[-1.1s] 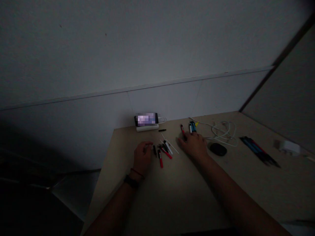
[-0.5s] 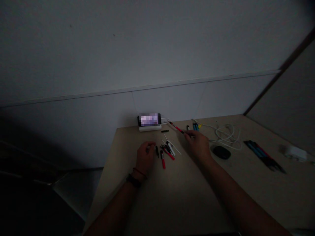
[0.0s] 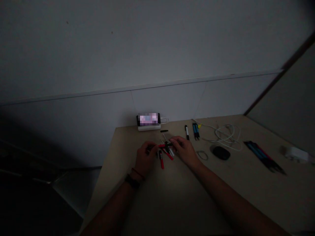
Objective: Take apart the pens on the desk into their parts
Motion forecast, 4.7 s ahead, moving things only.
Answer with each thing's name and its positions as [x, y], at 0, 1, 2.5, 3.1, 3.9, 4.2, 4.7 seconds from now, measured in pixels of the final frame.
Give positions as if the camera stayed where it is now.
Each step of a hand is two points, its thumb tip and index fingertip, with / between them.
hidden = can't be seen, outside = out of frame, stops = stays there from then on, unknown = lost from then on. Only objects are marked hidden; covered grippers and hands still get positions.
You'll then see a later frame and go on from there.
red pen with black grip: [160, 146] [162, 147] [161, 153] stops
left hand: [156, 146]/[154, 142] [161, 150]/[158, 149] [163, 154]/[165, 159] [165, 156]/[162, 154] [164, 155]/[164, 157] stops
right hand: [170, 140]/[169, 144] [173, 138]/[176, 153] [167, 143]/[172, 157] [167, 143]/[173, 156] stops

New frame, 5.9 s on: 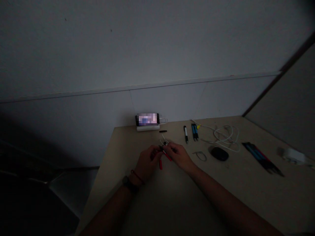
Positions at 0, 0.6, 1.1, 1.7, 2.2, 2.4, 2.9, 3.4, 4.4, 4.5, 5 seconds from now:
red pen with black grip: [159, 152] [160, 153] [160, 153] [162, 158] [161, 154] stops
left hand: [162, 153]/[161, 152] [162, 154]/[162, 154] [162, 155]/[164, 159] [164, 154]/[163, 164] [167, 157]/[162, 154] [166, 156]/[161, 156] [160, 150]/[163, 161] [166, 157]/[161, 155] [164, 156]/[164, 160] [163, 156]/[163, 162] [165, 157]/[164, 159]

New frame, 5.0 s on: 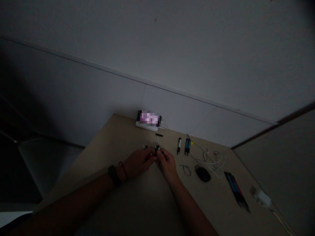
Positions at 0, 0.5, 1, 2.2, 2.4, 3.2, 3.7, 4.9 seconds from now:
left hand: [156, 159]/[154, 161] [156, 159]/[154, 161] [155, 156]/[154, 162] [154, 154]/[151, 161] stops
right hand: [157, 151]/[157, 159] [156, 151]/[156, 159] [157, 150]/[157, 156] [166, 147]/[168, 141] [168, 146]/[171, 144] [158, 149]/[158, 145] [161, 148]/[158, 154] [157, 150]/[155, 151]

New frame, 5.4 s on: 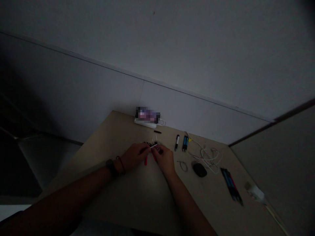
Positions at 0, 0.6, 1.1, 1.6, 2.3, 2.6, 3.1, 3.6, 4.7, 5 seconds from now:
red pen with black grip: [145, 149] [145, 150] [144, 148] [144, 145] [152, 143] [154, 144] [154, 146] [156, 145] stops
thin white ink refill: [153, 146] [154, 146] [162, 141] [152, 142] stops
left hand: [151, 151]/[148, 156] [151, 150]/[148, 156] [150, 147]/[150, 154] [150, 143]/[149, 149] [150, 143]/[150, 141] [151, 149]/[154, 147] [152, 152]/[154, 151] [151, 149]/[153, 148] [151, 151]/[154, 152] [150, 149]/[153, 148]
right hand: [153, 148]/[152, 150] [153, 148]/[150, 149] [171, 141]/[170, 141] [154, 147]/[154, 146] [160, 143]/[158, 143] [163, 142]/[164, 138] [164, 142]/[168, 142] [166, 141]/[169, 142] [157, 143]/[161, 137] [158, 142]/[162, 136]

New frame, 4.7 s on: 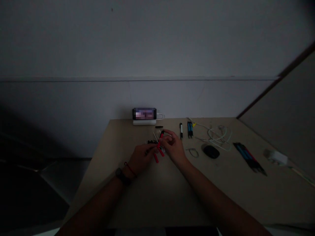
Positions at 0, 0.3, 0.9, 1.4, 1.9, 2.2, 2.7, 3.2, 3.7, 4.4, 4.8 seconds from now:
white pen with black grip: [181, 130] [181, 130] [181, 130] [181, 130] [181, 130] [181, 130] [182, 129] [180, 128] [177, 128] [172, 125] [156, 130]
left hand: [156, 149]/[160, 148] [155, 147]/[158, 145] [138, 136]/[139, 136] [140, 139]/[141, 137] [141, 137]/[141, 139] [140, 136]/[142, 139] [141, 136]/[142, 141] [136, 138]/[139, 135] [138, 136]/[138, 136] [138, 136]/[139, 135] [146, 139]/[143, 132]
right hand: [160, 139]/[163, 132] [161, 138]/[163, 131] [157, 144]/[156, 137] [161, 138]/[159, 139] [162, 137]/[164, 131] [169, 135]/[174, 130] [168, 138]/[172, 134] [167, 137]/[171, 132] [167, 139]/[168, 135] [171, 137]/[167, 129] [166, 134]/[164, 132]

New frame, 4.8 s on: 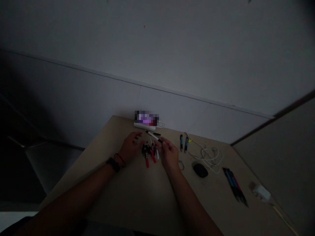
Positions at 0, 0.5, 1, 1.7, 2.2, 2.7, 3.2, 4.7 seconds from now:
white pen with black grip: [154, 136] [149, 144] [144, 149] [145, 151] stops
left hand: [143, 142]/[141, 135] [146, 147]/[146, 139] [147, 152]/[148, 149] [149, 155]/[149, 151] [149, 153]/[151, 153] [150, 154]/[150, 151] stops
right hand: [163, 142]/[161, 139] [162, 141]/[161, 147] [153, 145]/[152, 149] [153, 145]/[154, 158] stops

